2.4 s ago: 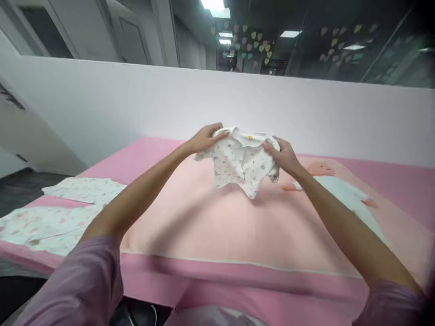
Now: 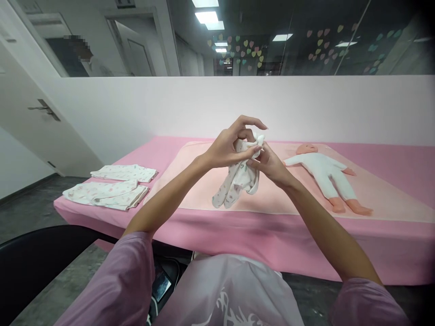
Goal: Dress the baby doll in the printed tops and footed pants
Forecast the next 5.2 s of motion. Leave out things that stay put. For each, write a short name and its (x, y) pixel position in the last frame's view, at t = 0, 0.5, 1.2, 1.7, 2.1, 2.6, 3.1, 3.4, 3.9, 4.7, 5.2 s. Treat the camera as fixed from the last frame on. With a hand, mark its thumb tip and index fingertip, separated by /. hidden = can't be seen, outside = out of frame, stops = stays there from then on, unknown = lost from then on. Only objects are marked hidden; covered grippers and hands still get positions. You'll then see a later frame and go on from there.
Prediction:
white baby top with green print: (241, 174) (242, 174) (239, 167) (238, 162) (243, 160) (246, 162) (246, 145) (241, 145) (242, 143) (244, 148) (242, 152)
left hand: (263, 149)/(261, 129) (261, 144)/(256, 127) (246, 162)/(245, 161) (236, 146)/(249, 151) (245, 145)/(242, 146) (237, 130)/(234, 132) (239, 125)/(234, 132) (240, 125)/(234, 127) (238, 137)/(234, 136) (244, 133)/(240, 136) (246, 136)/(237, 139)
right hand: (247, 163)/(248, 147) (240, 165)/(237, 155) (235, 155)/(240, 154) (233, 159)/(243, 149) (244, 145)/(247, 153) (255, 140)/(263, 138) (255, 130)/(264, 136) (250, 131)/(258, 133) (250, 137)/(254, 141) (251, 135)/(256, 140) (250, 138)/(256, 144)

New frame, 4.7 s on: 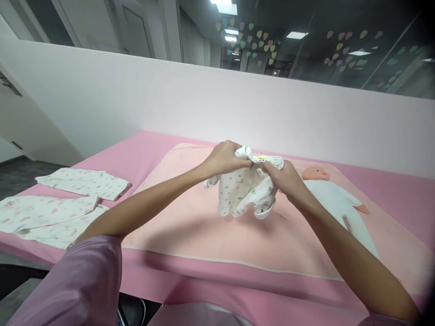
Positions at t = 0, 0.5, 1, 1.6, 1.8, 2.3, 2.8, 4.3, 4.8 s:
white baby top with green print: (247, 185) (244, 193) (243, 191) (243, 179) (246, 183) (243, 182) (248, 207) outside (244, 243)
left hand: (251, 164)/(243, 166) (253, 173)/(239, 172) (247, 167)/(238, 171) (256, 163)/(249, 157) (252, 167)/(250, 147) (245, 155)/(245, 122) (269, 179)/(263, 132) (307, 253)/(270, 220) (246, 241)/(244, 189)
right hand: (260, 166)/(266, 175) (258, 171)/(266, 181) (253, 171)/(260, 183) (243, 181)/(239, 167) (248, 171)/(243, 165) (266, 162)/(257, 160) (272, 187)/(262, 179) unknown

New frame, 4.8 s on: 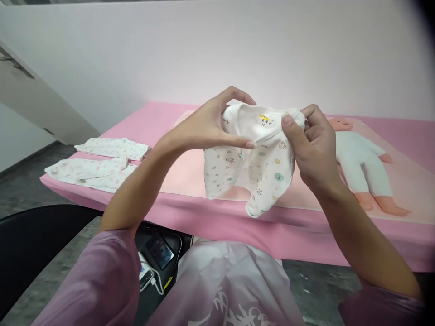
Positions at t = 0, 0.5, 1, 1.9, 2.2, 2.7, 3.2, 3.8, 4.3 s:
white baby top with green print: (255, 158) (253, 132) (252, 125) (248, 129) (254, 132) (243, 136) (236, 144) (213, 136) (160, 146)
left hand: (256, 148)/(254, 112) (247, 128)/(240, 104) (256, 113)/(245, 102) (271, 100)/(271, 83) (268, 88)/(271, 51) (274, 78)/(270, 35) (257, 78)/(258, 58) (219, 117)/(219, 124) (153, 126)/(160, 133)
right hand: (286, 115)/(291, 133) (277, 91)/(284, 107) (272, 89)/(283, 103) (263, 95)/(272, 103) (259, 100)/(270, 97) (256, 101)/(267, 96) (247, 105)/(245, 105) (208, 129)/(214, 97) (159, 148)/(163, 153)

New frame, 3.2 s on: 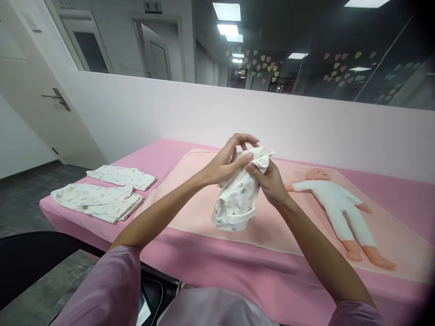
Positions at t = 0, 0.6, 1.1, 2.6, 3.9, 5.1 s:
white baby top with green print: (240, 190) (222, 181) (176, 183) (128, 174) stops
white baby top with pink print: (97, 200) (97, 200) (97, 200) (107, 200) (260, 189) (236, 190)
left hand: (255, 156)/(256, 142) (228, 168)/(226, 171) (172, 165)/(175, 170) (99, 183)/(85, 188) (241, 166)/(238, 168) (203, 166)/(197, 167)
right hand: (249, 166)/(247, 162) (219, 176)/(224, 152) (173, 183)/(172, 187) (195, 212)/(188, 209) (266, 186)/(267, 186) (280, 180)/(287, 181)

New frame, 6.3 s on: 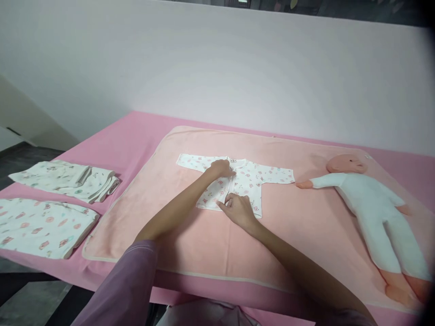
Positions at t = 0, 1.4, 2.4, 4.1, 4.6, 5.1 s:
baby doll with white body: (372, 206) (372, 206) (372, 206) (372, 206) (369, 204) (311, 190)
left hand: (235, 175)/(228, 175) (224, 159)/(220, 163) (218, 179)/(222, 167) (271, 180)/(268, 169) (321, 188)/(312, 182) (268, 173)/(260, 170)
right hand: (218, 202)/(228, 207) (222, 199)/(228, 203) (210, 225)/(199, 214) unknown

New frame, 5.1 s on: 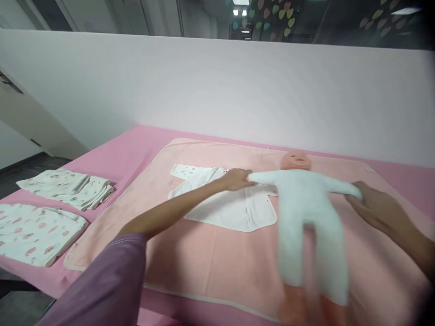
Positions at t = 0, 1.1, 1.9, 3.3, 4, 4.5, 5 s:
white baby top with pink print: (224, 201) (203, 201) (209, 199) (208, 198) (223, 200) (226, 197) (227, 197)
baby doll with white body: (306, 204) (229, 193) (231, 190) (232, 196) (220, 193) (222, 194) (220, 188)
left hand: (258, 184)/(251, 182) (206, 194)/(203, 191) (205, 172)/(203, 176) (205, 167)/(203, 167) (210, 159)/(210, 166) (256, 181)/(257, 179) (253, 175)/(247, 173)
right hand: (335, 192)/(339, 192) (211, 180)/(208, 169) (220, 168)/(222, 169) (237, 175)/(234, 168) (242, 176)/(242, 173) (248, 196)/(248, 197) (247, 183)/(250, 185)

